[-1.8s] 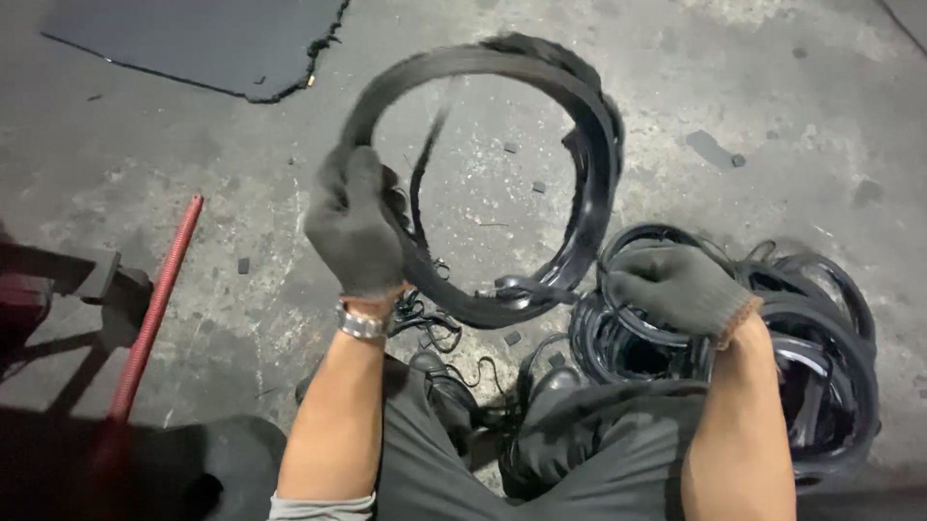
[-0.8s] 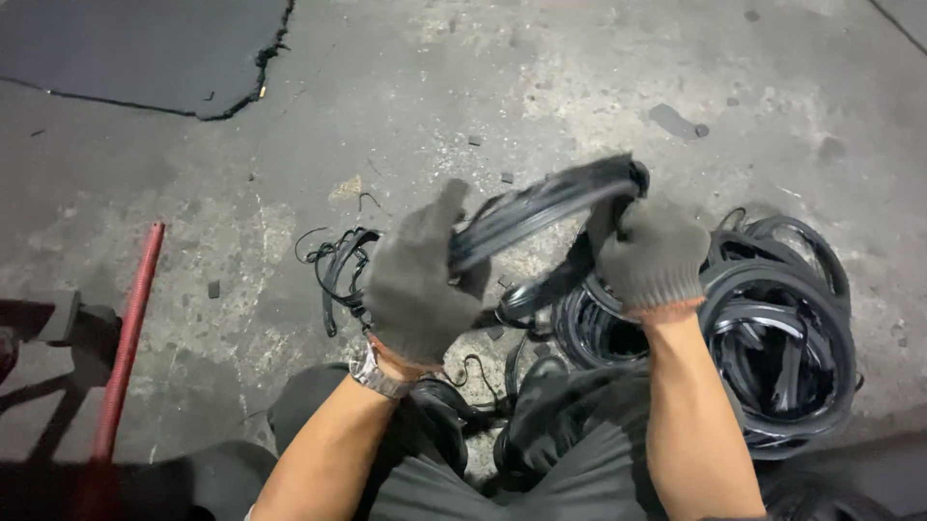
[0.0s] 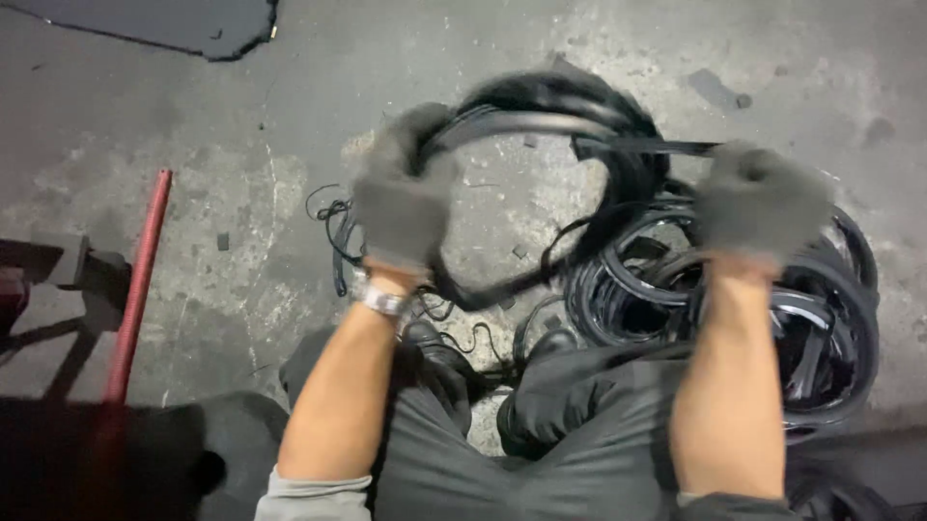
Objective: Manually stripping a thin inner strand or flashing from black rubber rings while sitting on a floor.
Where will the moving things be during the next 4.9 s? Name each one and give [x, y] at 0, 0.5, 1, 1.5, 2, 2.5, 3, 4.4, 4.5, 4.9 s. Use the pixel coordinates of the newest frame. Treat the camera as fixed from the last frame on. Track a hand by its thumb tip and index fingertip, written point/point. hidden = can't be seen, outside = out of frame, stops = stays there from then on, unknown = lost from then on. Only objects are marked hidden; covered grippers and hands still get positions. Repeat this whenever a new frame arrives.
black rubber ring: [536, 188] [445, 154] [488, 184] [553, 190] [553, 230] [386, 135] [403, 172] [484, 228] [480, 208] [470, 193]
thin black rubber strip: [645, 146] [662, 145] hidden hidden hidden [671, 121] [526, 265] [443, 436] hidden hidden
left hand: [441, 161]/[437, 125] [289, 137]/[287, 109] [444, 199]/[422, 154] [502, 230]/[466, 178] [522, 214]/[521, 163] [324, 143]/[311, 112] [378, 157]/[353, 123] [487, 201]/[463, 175] [481, 192]/[455, 162] [463, 188]/[440, 147]
right hand: [731, 167]/[723, 185] [724, 196]/[727, 219] [547, 207]/[576, 212] [613, 162]/[632, 192] [568, 216]/[593, 230] [824, 183]/[801, 190] [579, 269]/[592, 265] [474, 500]/[478, 488] [487, 453]/[482, 443] [498, 294]/[505, 284]

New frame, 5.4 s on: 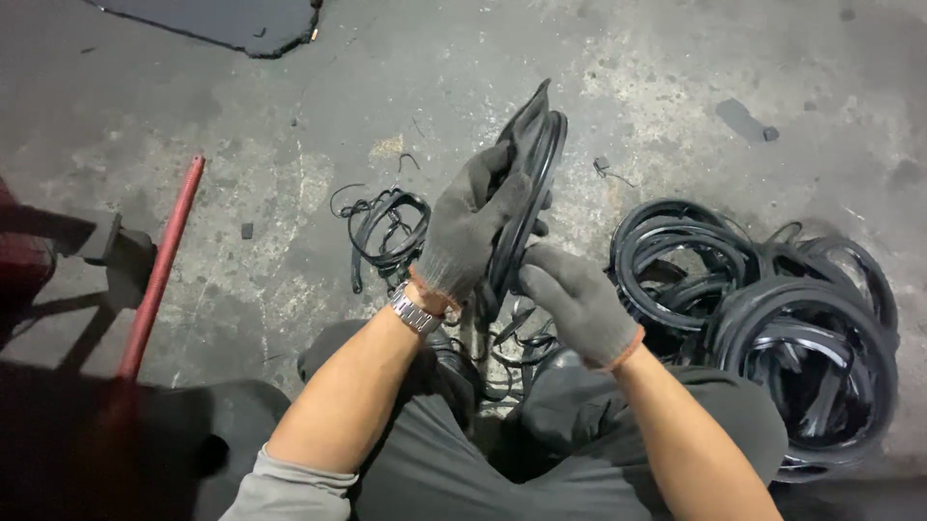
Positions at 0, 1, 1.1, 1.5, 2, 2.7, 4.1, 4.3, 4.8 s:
black rubber ring: [521, 210] [559, 225] [584, 226] [580, 213] [506, 237] [569, 238] [581, 265] [563, 272] [533, 272]
left hand: [521, 179]/[522, 152] [580, 265]/[542, 245] [595, 286]/[550, 253] [560, 233]/[540, 242] [496, 173]/[491, 209] [570, 243]/[534, 250] [572, 234]/[563, 170] [579, 242]/[579, 206] [365, 102]/[403, 123]
right hand: [522, 277]/[507, 268] [603, 205]/[583, 207] [621, 200]/[601, 197] [598, 209]/[589, 212] [508, 277]/[506, 277] [575, 217]/[563, 236] [650, 238]/[626, 250] [613, 246]/[588, 256] [609, 242]/[579, 256]

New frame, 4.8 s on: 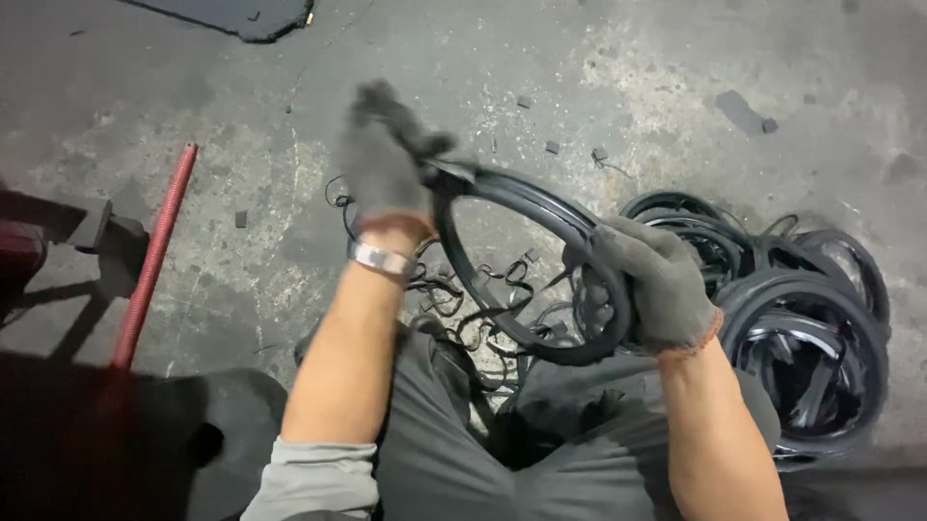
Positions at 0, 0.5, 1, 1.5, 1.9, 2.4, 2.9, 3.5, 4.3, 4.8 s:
black rubber ring: [533, 260] [627, 257] [585, 252] [592, 246] [587, 249] [623, 242] [671, 206] [681, 214] [771, 210] [664, 193]
wide black rubber flashing strip: [435, 162] [373, 181] hidden hidden hidden hidden hidden hidden hidden hidden
thin black rubber strand: hidden hidden hidden hidden hidden [497, 235] [517, 264] [502, 218] [488, 174] hidden
left hand: [363, 82]/[403, 105] [254, 159]/[218, 156] [598, 253]/[563, 223] [591, 232]/[574, 227] [613, 251]/[594, 239] [385, 94]/[425, 152] [520, 238]/[482, 239] [631, 276]/[620, 258] [392, 176]/[385, 146] [586, 288]/[587, 253]
right hand: [611, 231]/[579, 245] [654, 246]/[619, 243] [643, 233]/[607, 237] [640, 226]/[613, 233] [635, 219]/[622, 233] [706, 189]/[675, 223] [830, 178]/[776, 192] [808, 196]/[765, 193] [911, 238]/[897, 230] [804, 157]/[724, 160]

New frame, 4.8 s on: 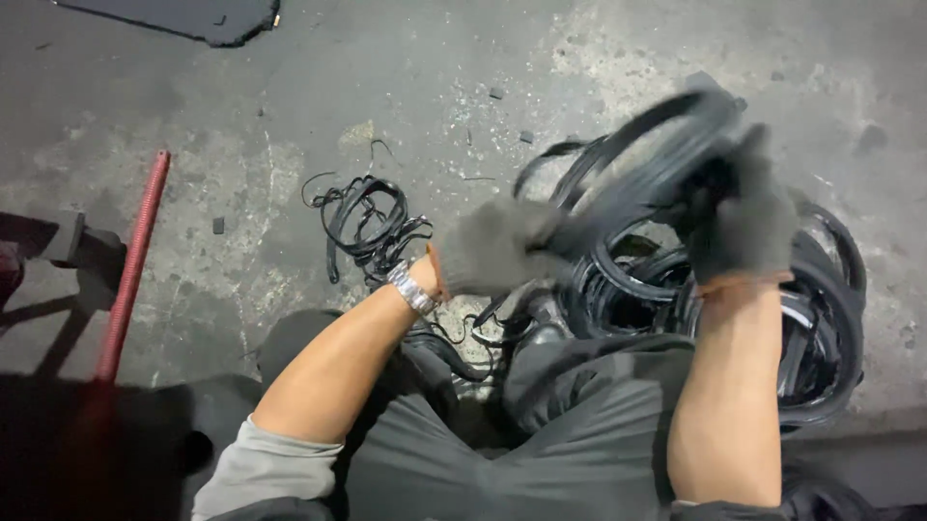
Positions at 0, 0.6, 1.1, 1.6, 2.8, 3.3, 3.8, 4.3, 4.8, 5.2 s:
black rubber ring: [640, 177] [461, 138] [486, 200] [349, 147] [377, 159] [431, 176] [423, 161] [308, 117] [392, 154] [507, 180]
wide black rubber flashing strip: hidden hidden hidden [480, 265] [469, 239] [500, 234] [536, 229] [509, 280] [276, 189] [305, 229]
left hand: [567, 275]/[567, 241] [493, 130]/[497, 130] [566, 185]/[543, 207] [267, 59]/[318, 89] [279, 103]/[349, 95] [489, 181]/[488, 167] [370, 77]/[407, 94] [149, 85]/[209, 87] [255, 69]/[321, 93] [461, 108]/[502, 126]
right hand: [777, 133]/[699, 140] [525, 228]/[552, 238] [556, 216]/[559, 234] [516, 348]/[531, 341] [520, 211]/[465, 250] [535, 210]/[512, 220] [548, 296]/[558, 309] [519, 308]/[539, 303] [483, 315]/[480, 297] [557, 243]/[591, 195]

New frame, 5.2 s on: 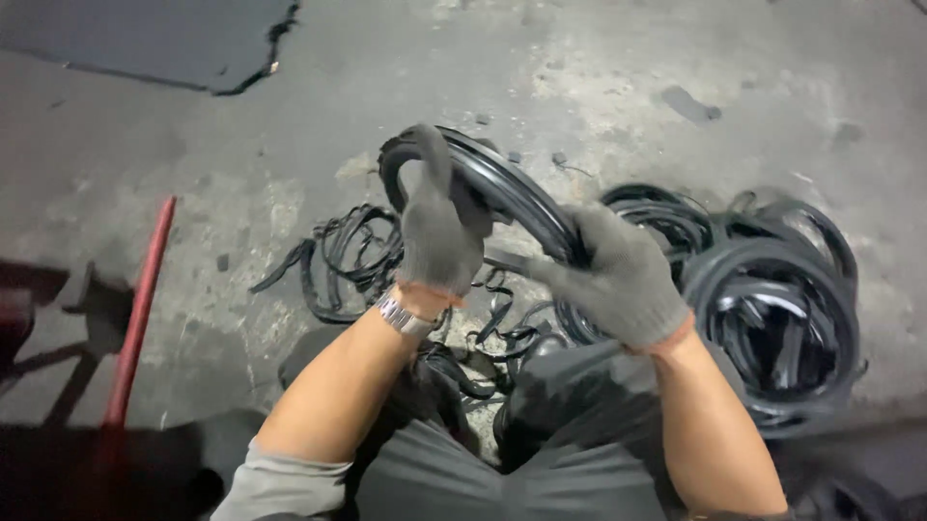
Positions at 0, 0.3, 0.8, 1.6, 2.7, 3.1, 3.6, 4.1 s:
black rubber ring: [485, 200] [699, 209] outside outside outside hidden hidden hidden
black rubber ring: [768, 324] [768, 324] [768, 324] [768, 324] outside [630, 196] [604, 179] [654, 127]
left hand: [431, 139]/[473, 150] [576, 242]/[580, 249] [537, 267]/[515, 265] [560, 290]/[541, 282] [569, 278]/[550, 266] [478, 151]/[455, 116] [474, 171]/[458, 180] [492, 184]/[485, 197]
right hand: [536, 255]/[562, 206] [827, 207]/[829, 202] outside [733, 419]/[755, 414] outside [837, 229]/[772, 184] [804, 141]/[727, 162] [882, 121]/[793, 143]

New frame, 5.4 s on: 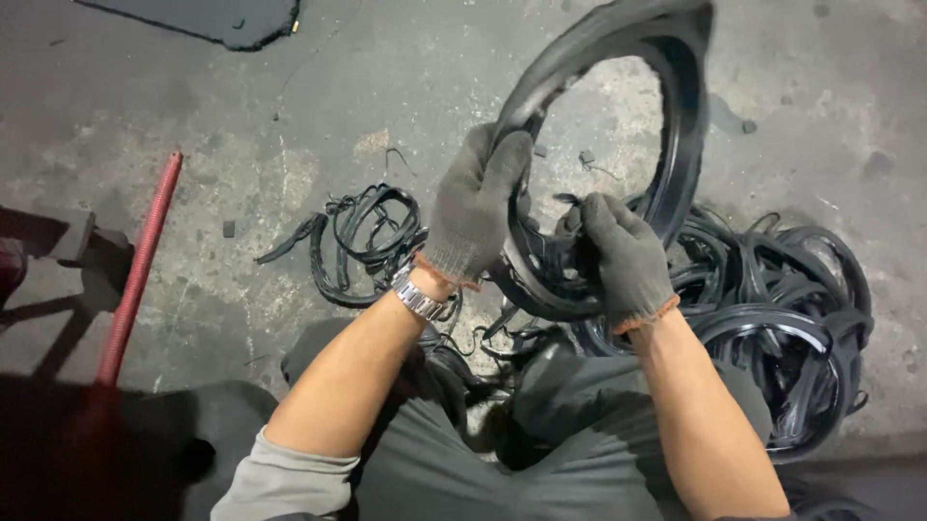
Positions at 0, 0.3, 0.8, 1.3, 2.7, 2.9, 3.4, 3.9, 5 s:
black rubber ring: [605, 159] [591, 177] [566, 231] [589, 200] [611, 233] [591, 234] [559, 230] [522, 186] [603, 231]
thin black rubber strand: hidden hidden hidden [764, 219] hidden hidden hidden [704, 181] hidden
left hand: [518, 141]/[526, 147] [521, 148]/[529, 156] [545, 195]/[528, 186] [512, 157]/[505, 179] [591, 259]/[580, 176] [588, 273]/[573, 202] [585, 236]/[544, 218] [485, 139]/[475, 157] [531, 200]/[534, 190]
right hand: [595, 199]/[572, 213] [536, 235]/[528, 226] [545, 263]/[539, 252] [878, 175]/[853, 189] [560, 250]/[567, 229] [560, 263]/[559, 239] [542, 275]/[541, 259] [763, 173]/[753, 176] [645, 182]/[619, 180]

